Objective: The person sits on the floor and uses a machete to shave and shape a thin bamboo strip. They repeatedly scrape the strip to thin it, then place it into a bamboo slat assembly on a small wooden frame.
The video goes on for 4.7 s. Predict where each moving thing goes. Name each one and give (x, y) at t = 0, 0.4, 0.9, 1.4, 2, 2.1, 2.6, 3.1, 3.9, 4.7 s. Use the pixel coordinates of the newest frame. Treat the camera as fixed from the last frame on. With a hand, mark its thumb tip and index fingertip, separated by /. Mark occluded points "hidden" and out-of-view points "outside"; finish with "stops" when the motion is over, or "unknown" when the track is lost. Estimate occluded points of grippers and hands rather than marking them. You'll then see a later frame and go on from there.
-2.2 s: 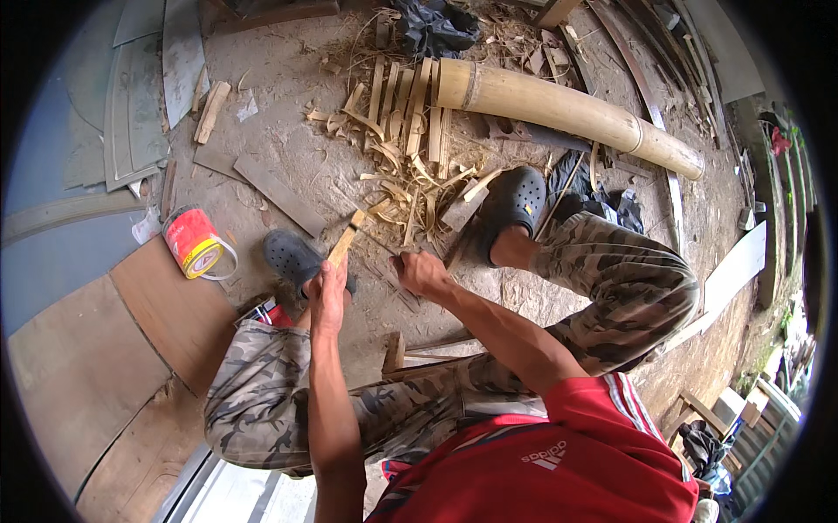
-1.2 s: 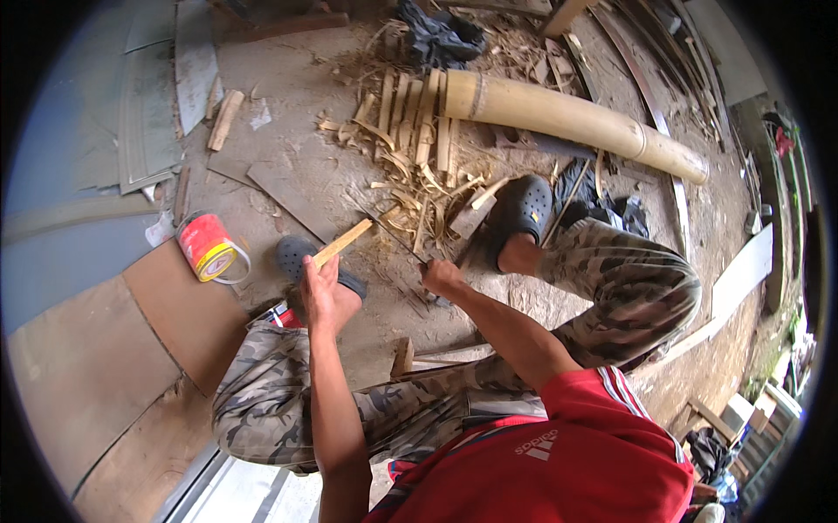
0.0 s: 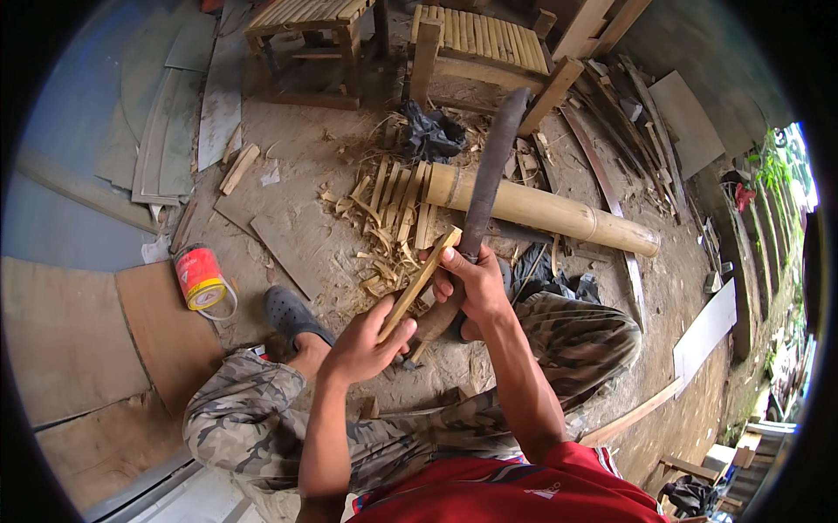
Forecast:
thin bamboo strip: (415, 288) (398, 295) (389, 331) (386, 319) (383, 327) (380, 319) (393, 308) (385, 330) (387, 332) (400, 308)
machete with wooden handle: (481, 209) (402, 275) (407, 257) (377, 292) (408, 251) (428, 224) (441, 213) (484, 207) (489, 203) (467, 226)
left hand: (411, 323)/(406, 319) (402, 308)/(408, 305) (394, 329)/(403, 320) (394, 312)/(398, 305) (390, 327)/(391, 313) (386, 321)/(383, 310) (400, 321)/(384, 293) (393, 336)/(399, 321) (393, 333)/(399, 318) (399, 325)/(388, 306)
right hand: (448, 242)/(436, 249) (439, 296)/(450, 296) (440, 283)/(442, 276) (422, 298)/(421, 290) (437, 271)/(438, 269) (444, 255)/(450, 256) (411, 268)/(411, 265) (456, 236)/(455, 244) (460, 230)/(456, 247) (434, 251)/(433, 260)

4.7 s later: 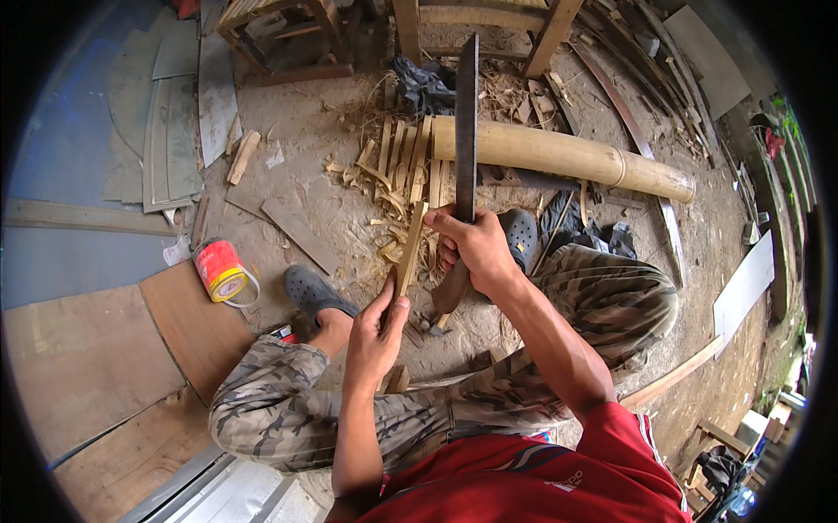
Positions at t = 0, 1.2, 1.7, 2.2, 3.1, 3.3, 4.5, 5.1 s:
thin bamboo strip: (402, 281) (330, 275) (327, 275) (355, 294) (383, 265) (392, 263) (384, 276) (344, 276)
machete with wooden handle: (466, 183) (401, 236) (396, 249) (407, 212) (375, 317) (386, 302) (383, 289) (414, 230)
left hand: (403, 299)/(393, 278) (321, 287)/(333, 257) (277, 290)/(324, 264) (302, 304)/(322, 313) (393, 324)/(402, 313) (400, 314)/(402, 322) (391, 308)/(393, 311) (339, 289)/(349, 293)
right hand: (431, 216)/(432, 226) (398, 301)/(407, 297) (406, 320)/(410, 311) (436, 271)/(440, 255) (421, 308)/(426, 294) (433, 290)/(430, 277) (428, 282)/(425, 278) (437, 255)/(445, 250)

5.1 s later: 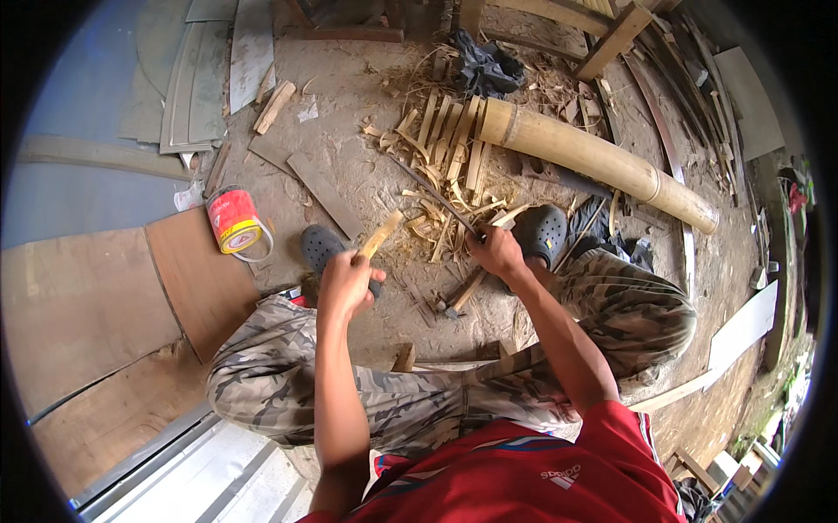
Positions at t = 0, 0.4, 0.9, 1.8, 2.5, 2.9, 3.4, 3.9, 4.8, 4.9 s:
thin bamboo strip: (372, 243) (375, 225) (378, 223) (382, 221) (379, 223) (377, 226) stops
machete with wooden handle: (448, 207) (433, 217) (378, 232) (377, 232) (377, 233) (381, 237) (383, 238) (386, 241) (395, 248) (400, 248)
left hand: (365, 256)/(374, 261) (362, 214)/(376, 228) (357, 214)/(372, 230) (357, 215)/(371, 228) (351, 218)/(369, 230) (346, 223)/(368, 233) (342, 225)/(361, 234) (338, 225)/(357, 233) (345, 229)/(363, 238) (347, 228)/(365, 237)
right hand: (469, 237)/(476, 233) (444, 244)/(452, 249) (396, 261)/(404, 264) (394, 257)/(404, 266) (396, 259)/(407, 265) (397, 265)/(406, 270) (402, 266)/(411, 268) (406, 267)/(415, 269) (412, 276)/(420, 277) (415, 273)/(423, 274)

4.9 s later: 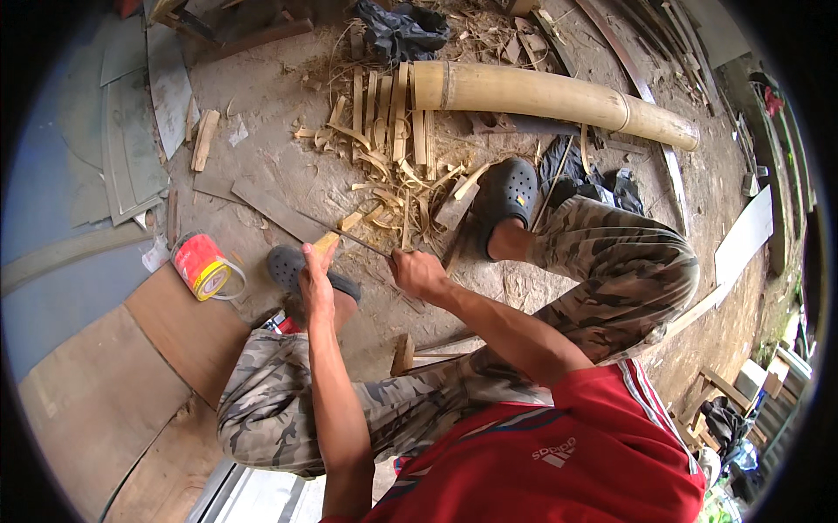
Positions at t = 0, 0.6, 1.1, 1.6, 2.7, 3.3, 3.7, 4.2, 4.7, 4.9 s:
thin bamboo strip: (333, 235) (330, 231) (333, 231) (335, 231) (338, 234) (340, 234) (337, 234) (319, 208) (320, 230) (319, 233)
machete with wooden handle: (363, 245) (359, 243) (354, 252) (375, 240) (351, 245) (363, 243) (367, 247) (397, 239) (320, 250) (321, 257)
left hand: (300, 246)/(325, 244) (298, 240)/(322, 239) (305, 237)/(322, 236) (310, 235)/(330, 235) (312, 251)/(328, 247) (314, 251)/(330, 246) (314, 243)/(330, 242) (269, 200)/(305, 210) (269, 242)/(307, 234) (270, 250)/(308, 240)
right hand: (385, 266)/(394, 264) (390, 263)/(398, 261) (385, 266)/(396, 263) (399, 260)/(406, 265) (371, 271)/(383, 272) (378, 263)/(389, 267) (387, 265)/(398, 269) (407, 258)/(418, 266) (350, 267)/(360, 262) (351, 276)/(359, 270)

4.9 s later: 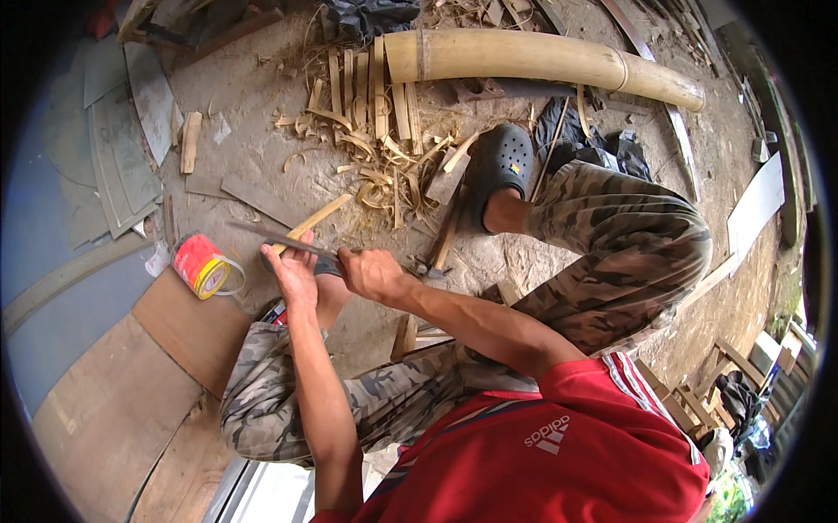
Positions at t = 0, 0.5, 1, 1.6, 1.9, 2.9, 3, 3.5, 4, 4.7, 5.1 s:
machete with wooden handle: (312, 248) (321, 243) (331, 237) (333, 237) (336, 236) (343, 236) (332, 254) (359, 224) (374, 224) (375, 215) (369, 227)
left hand: (260, 246)/(300, 231) (266, 253)/(302, 234) (276, 253)/(306, 235) (278, 257)/(305, 238) (276, 262)/(305, 241) (278, 263)/(306, 243) (281, 260)/(307, 241) (284, 257)/(308, 240) (288, 252)/(313, 241) (287, 245)/(308, 232) (283, 247)/(306, 232)
right hand: (343, 265)/(351, 258) (349, 262)/(357, 260) (353, 257)/(363, 253) (358, 253)/(366, 250) (366, 254)/(372, 251) (374, 254)/(379, 249) (379, 254)/(383, 249) (385, 245)/(393, 244) (398, 243)/(402, 240) (400, 242)/(406, 243) (392, 249)/(398, 250)

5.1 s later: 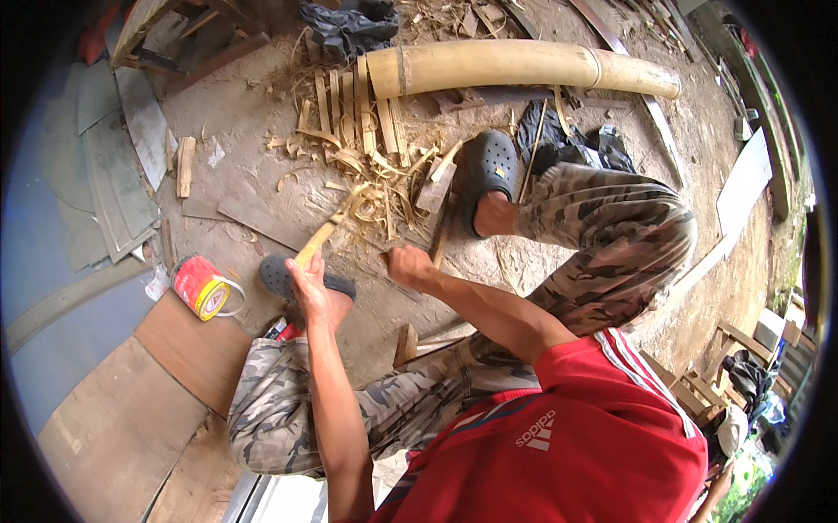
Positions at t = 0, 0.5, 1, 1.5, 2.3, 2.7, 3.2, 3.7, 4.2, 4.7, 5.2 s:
thin bamboo strip: (318, 239) (308, 243) (302, 229) (288, 241) (286, 244) (279, 249) (282, 258) (285, 242) (305, 238) (318, 236) (319, 240)
machete with wooden handle: (365, 239) (369, 237) (434, 181) (410, 185) (408, 198) (440, 172) (460, 160) (447, 164) (407, 205) (331, 249) (333, 247)
left hand: (283, 259)/(305, 245) (269, 264)/(289, 253) (276, 241)/(277, 240) (222, 242)/(233, 225) (270, 239)/(221, 237) (219, 274)/(211, 254) (220, 304)/(199, 272) (199, 287)/(200, 265) (287, 245)/(284, 238) (297, 244)/(313, 247) (296, 258)/(317, 257)
right hand: (388, 259)/(395, 260) (400, 258)/(403, 261) (428, 202)/(443, 202) (415, 260)/(424, 248) (417, 237)/(424, 252) (411, 224)/(414, 222) (421, 218)/(419, 200) (420, 198)/(415, 196) (409, 229)/(423, 245) (352, 271)/(372, 273) (353, 267)/(369, 268)

